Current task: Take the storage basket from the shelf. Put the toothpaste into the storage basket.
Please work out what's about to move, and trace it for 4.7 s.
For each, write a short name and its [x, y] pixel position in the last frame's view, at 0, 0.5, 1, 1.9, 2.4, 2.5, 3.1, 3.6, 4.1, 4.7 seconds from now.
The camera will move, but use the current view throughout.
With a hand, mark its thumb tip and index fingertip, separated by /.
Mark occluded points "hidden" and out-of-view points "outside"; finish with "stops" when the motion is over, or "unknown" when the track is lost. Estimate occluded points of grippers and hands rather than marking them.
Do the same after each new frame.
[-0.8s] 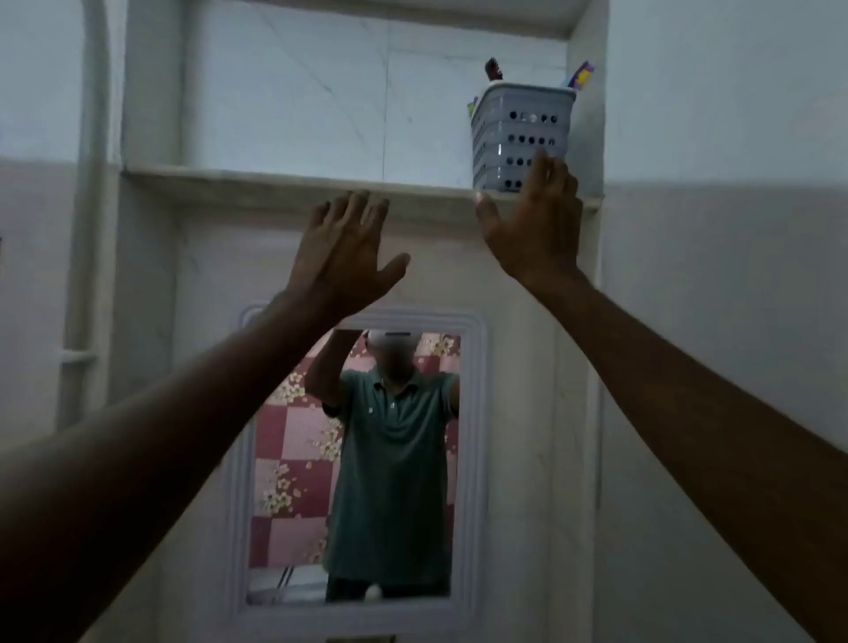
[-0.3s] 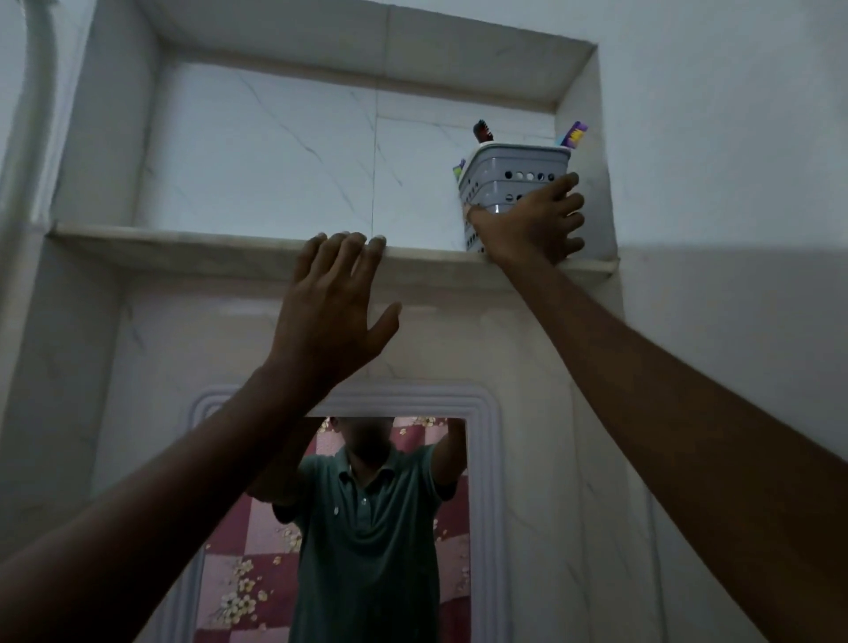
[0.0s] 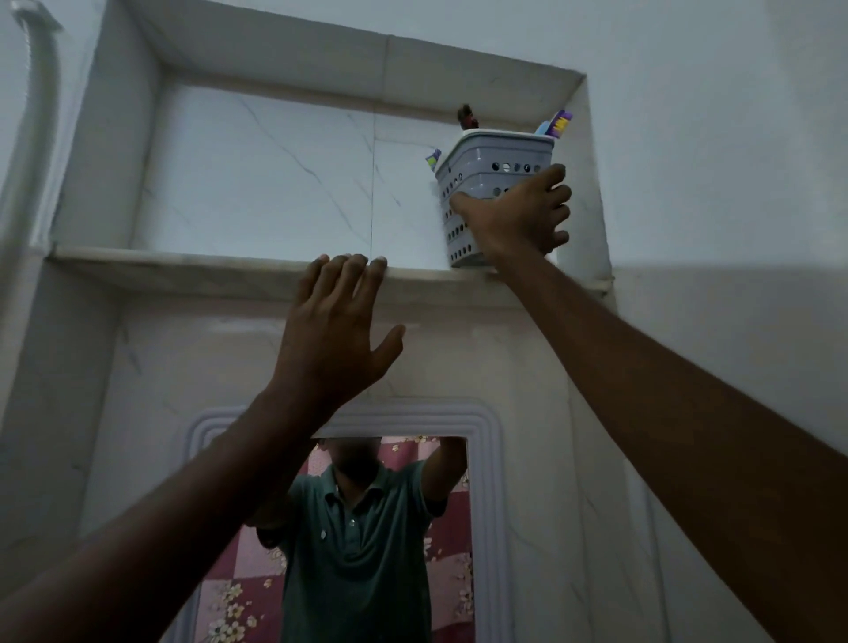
gray perforated storage basket: [494, 198] [513, 168] [538, 546] outside outside outside outside outside outside outside
red and blue toothpaste tube with white cap: [378, 451] hidden hidden hidden outside outside outside outside outside outside
left hand: [398, 326]/[371, 265] [397, 320]/[371, 264] [392, 573]/[371, 495] outside unknown
right hand: [454, 193]/[555, 172] [470, 166]/[581, 139] [491, 564]/[601, 471] outside outside outside outside outside outside outside

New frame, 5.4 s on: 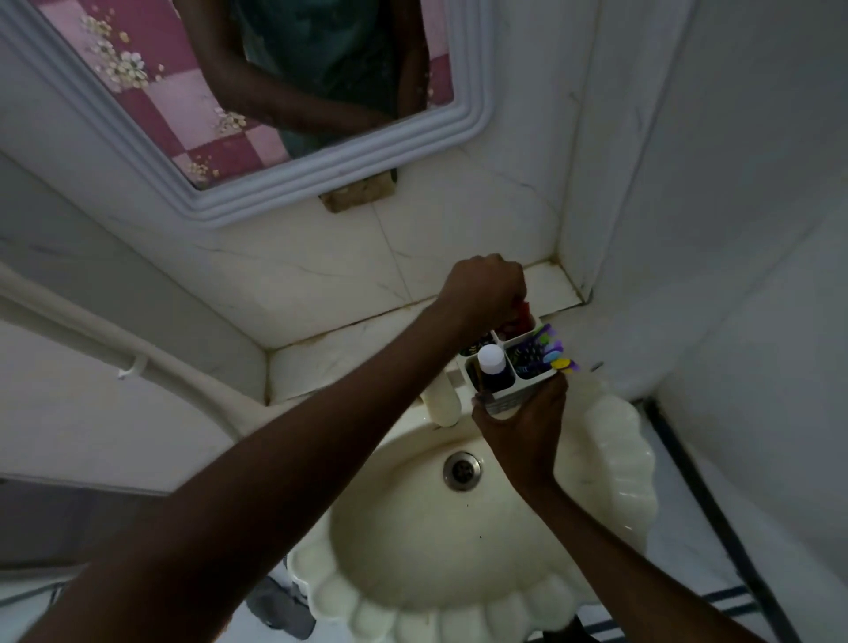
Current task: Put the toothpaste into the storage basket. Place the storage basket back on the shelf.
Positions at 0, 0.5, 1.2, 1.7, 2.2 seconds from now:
gray perforated storage basket: [513, 362] [524, 335] hidden hidden hidden
red and blue toothpaste tube with white cap: [494, 370] [510, 335] hidden hidden hidden
orange-red toothpaste tube: [517, 320] [521, 277] hidden hidden hidden
left hand: [514, 300]/[513, 290] [431, 236]/[436, 230] unknown
right hand: [472, 401]/[542, 368] [488, 373]/[572, 325] unknown

